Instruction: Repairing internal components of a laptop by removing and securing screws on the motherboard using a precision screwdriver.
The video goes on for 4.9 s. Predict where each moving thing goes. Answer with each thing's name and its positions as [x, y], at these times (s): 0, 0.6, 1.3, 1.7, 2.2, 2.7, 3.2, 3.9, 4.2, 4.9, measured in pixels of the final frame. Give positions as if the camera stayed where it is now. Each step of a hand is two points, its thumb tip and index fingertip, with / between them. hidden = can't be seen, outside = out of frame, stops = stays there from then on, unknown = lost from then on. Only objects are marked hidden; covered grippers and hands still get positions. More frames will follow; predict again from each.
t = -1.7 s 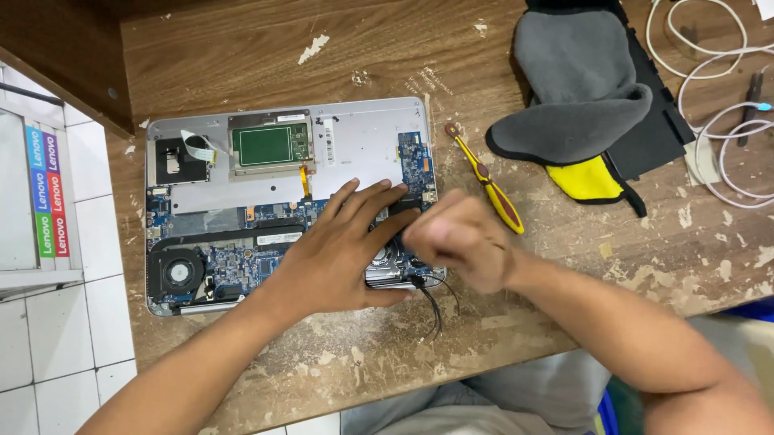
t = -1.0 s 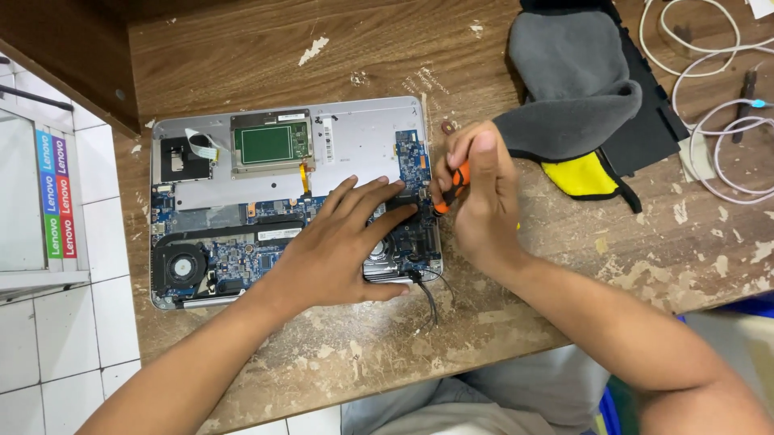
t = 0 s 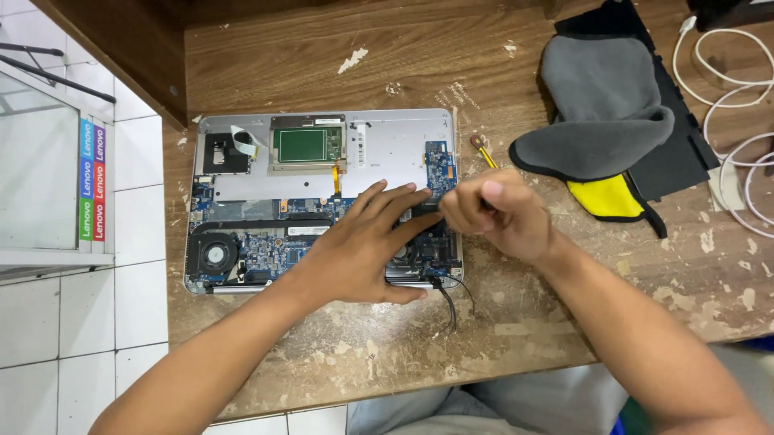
orange and black precision screwdriver: [486, 214] [467, 185] [463, 206] [477, 178] [466, 186] [456, 193] [462, 183] [467, 198] [467, 197] [469, 184]
left hand: [427, 297]/[438, 216] [420, 279]/[431, 200] [424, 282]/[428, 192] [474, 246]/[492, 178] [467, 208]/[480, 176] [464, 204]/[476, 166] [468, 197]/[477, 159] [471, 215]/[490, 179] [466, 206]/[490, 179] [473, 193]/[491, 162]
right hand: [486, 192]/[494, 223] [499, 163]/[461, 174] [435, 217]/[476, 222] [445, 185]/[434, 195] [450, 199]/[476, 182] [469, 197]/[450, 196] [466, 195]/[447, 190] [471, 198]/[455, 184] [455, 205]/[447, 187] [466, 211]/[453, 201]

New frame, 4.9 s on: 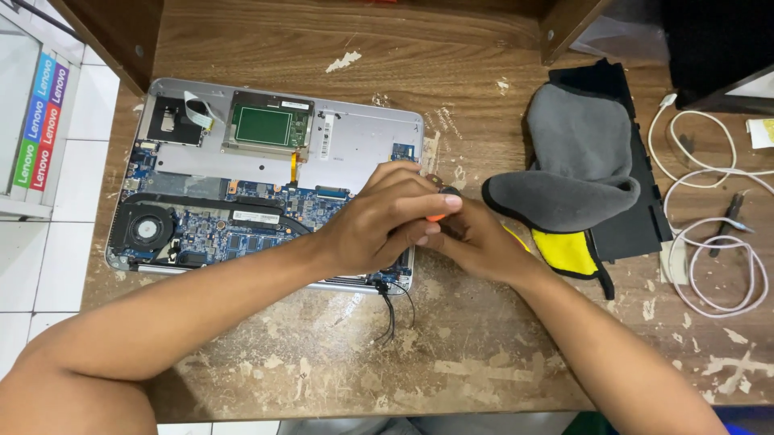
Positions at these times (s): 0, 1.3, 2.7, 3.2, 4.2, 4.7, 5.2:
orange and black precision screwdriver: [434, 215] [424, 211] [426, 208] [425, 202] [426, 202] stops
left hand: [435, 227]/[458, 201] [425, 222]/[453, 189] [430, 222]/[453, 187] [428, 213]/[451, 176] [426, 213]/[451, 177] [429, 215]/[455, 183] [426, 219]/[455, 186]
right hand: [428, 239]/[417, 227] [423, 220]/[416, 230] [431, 221]/[419, 224] [430, 220]/[415, 217] [427, 223]/[407, 202] [421, 228]/[407, 204] [417, 233]/[406, 207]

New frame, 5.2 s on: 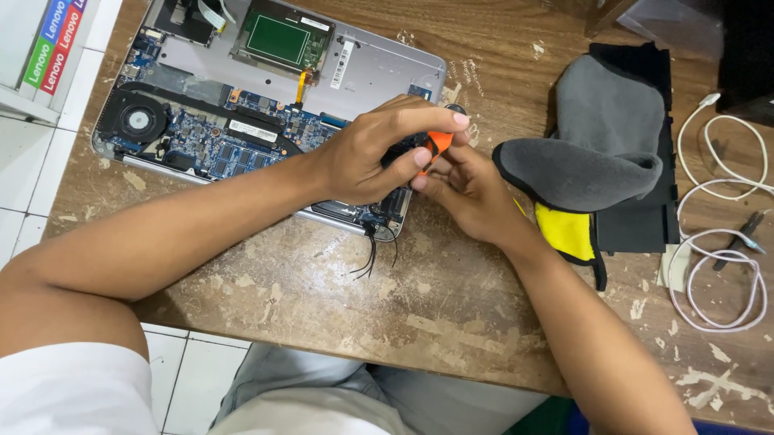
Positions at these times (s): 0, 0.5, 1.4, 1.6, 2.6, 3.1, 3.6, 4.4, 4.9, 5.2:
right hand: [417, 182]/[410, 152] [425, 177]/[412, 154] [416, 183]/[411, 153] [429, 175]/[418, 177] [421, 181]/[412, 168] [417, 178]/[413, 165] [418, 178]/[415, 162] [435, 181]/[419, 172] [429, 181]/[416, 154] [426, 177]/[414, 150]

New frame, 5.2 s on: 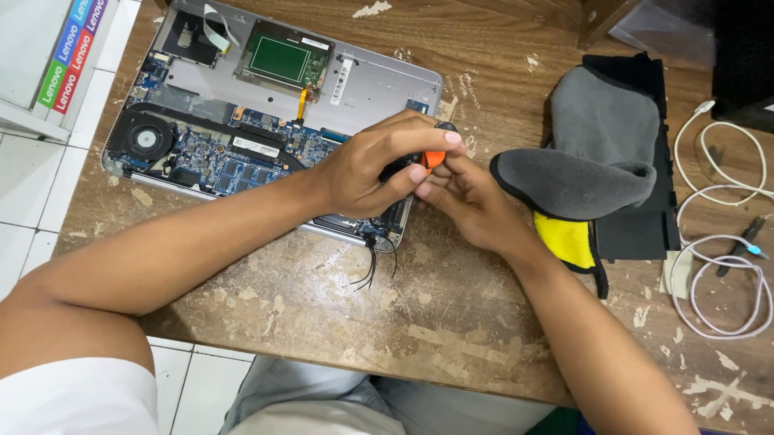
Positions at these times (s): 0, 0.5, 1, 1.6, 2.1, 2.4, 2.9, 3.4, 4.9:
left hand: [423, 169]/[462, 138] [417, 168]/[459, 141] [425, 156]/[447, 99] [435, 195]/[457, 167] [445, 194]/[425, 167] [424, 171]/[447, 156] [432, 186]/[438, 148] [425, 162]/[445, 158] [439, 186]/[431, 165]
right hand: [424, 189]/[412, 162] [415, 194]/[406, 161] [430, 185]/[408, 167] [417, 186]/[398, 172] [417, 192]/[413, 173] [430, 188]/[413, 172] [419, 187]/[403, 177] [428, 191]/[411, 184] [415, 196]/[405, 163]

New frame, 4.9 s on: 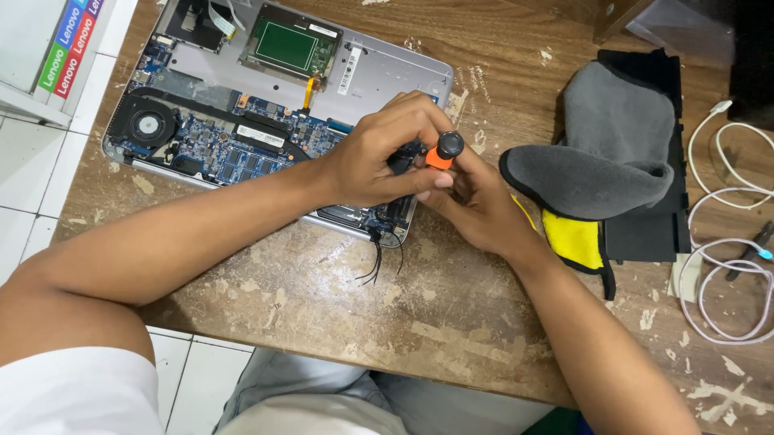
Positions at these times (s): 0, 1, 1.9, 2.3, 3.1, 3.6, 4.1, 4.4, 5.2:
left hand: [450, 181]/[442, 159] [427, 152]/[460, 150] [454, 181]/[439, 153] [429, 152]/[461, 147] [450, 176]/[449, 156] [430, 155]/[456, 157] [449, 186]/[451, 150] [447, 166]/[450, 157] [451, 193]/[464, 152]
right hand: [423, 190]/[415, 156] [434, 184]/[414, 172] [423, 189]/[416, 151] [432, 183]/[412, 159] [423, 192]/[412, 174] [431, 182]/[410, 163] [431, 183]/[413, 172] [426, 195]/[417, 168] [425, 187]/[409, 170]

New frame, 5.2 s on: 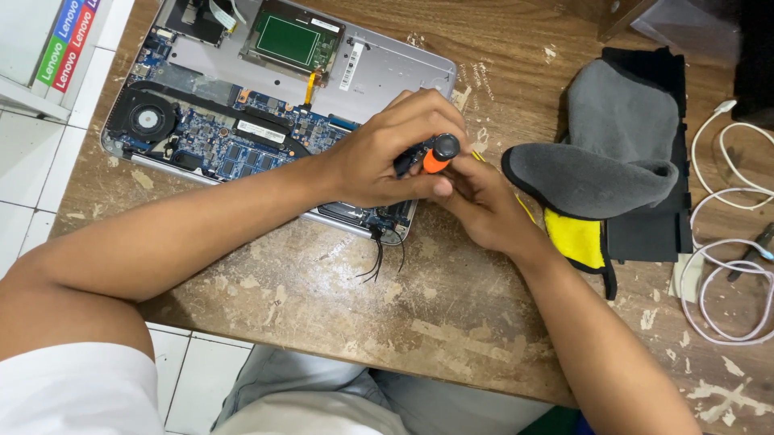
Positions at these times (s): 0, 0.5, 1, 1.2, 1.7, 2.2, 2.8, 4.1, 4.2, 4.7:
orange and black precision screwdriver: [434, 162] [447, 159] [448, 160] [437, 159] [441, 157] [447, 156] [449, 153] [441, 150] [446, 150] [440, 155]
left hand: [454, 191]/[468, 150] [458, 185]/[443, 158] [460, 179]/[444, 163] [456, 190]/[447, 152] [456, 178]/[441, 156] [453, 172]/[450, 155] [451, 168]/[462, 150] [436, 147]/[453, 149] [443, 157]/[454, 150] [458, 181]/[438, 152]
right hand: [427, 185]/[411, 168] [424, 188]/[418, 167] [422, 191]/[420, 161] [429, 184]/[415, 170] [423, 187]/[415, 152] [426, 193]/[419, 157] [428, 188]/[415, 168] [439, 179]/[421, 154] [432, 186]/[420, 162] [427, 186]/[420, 149]

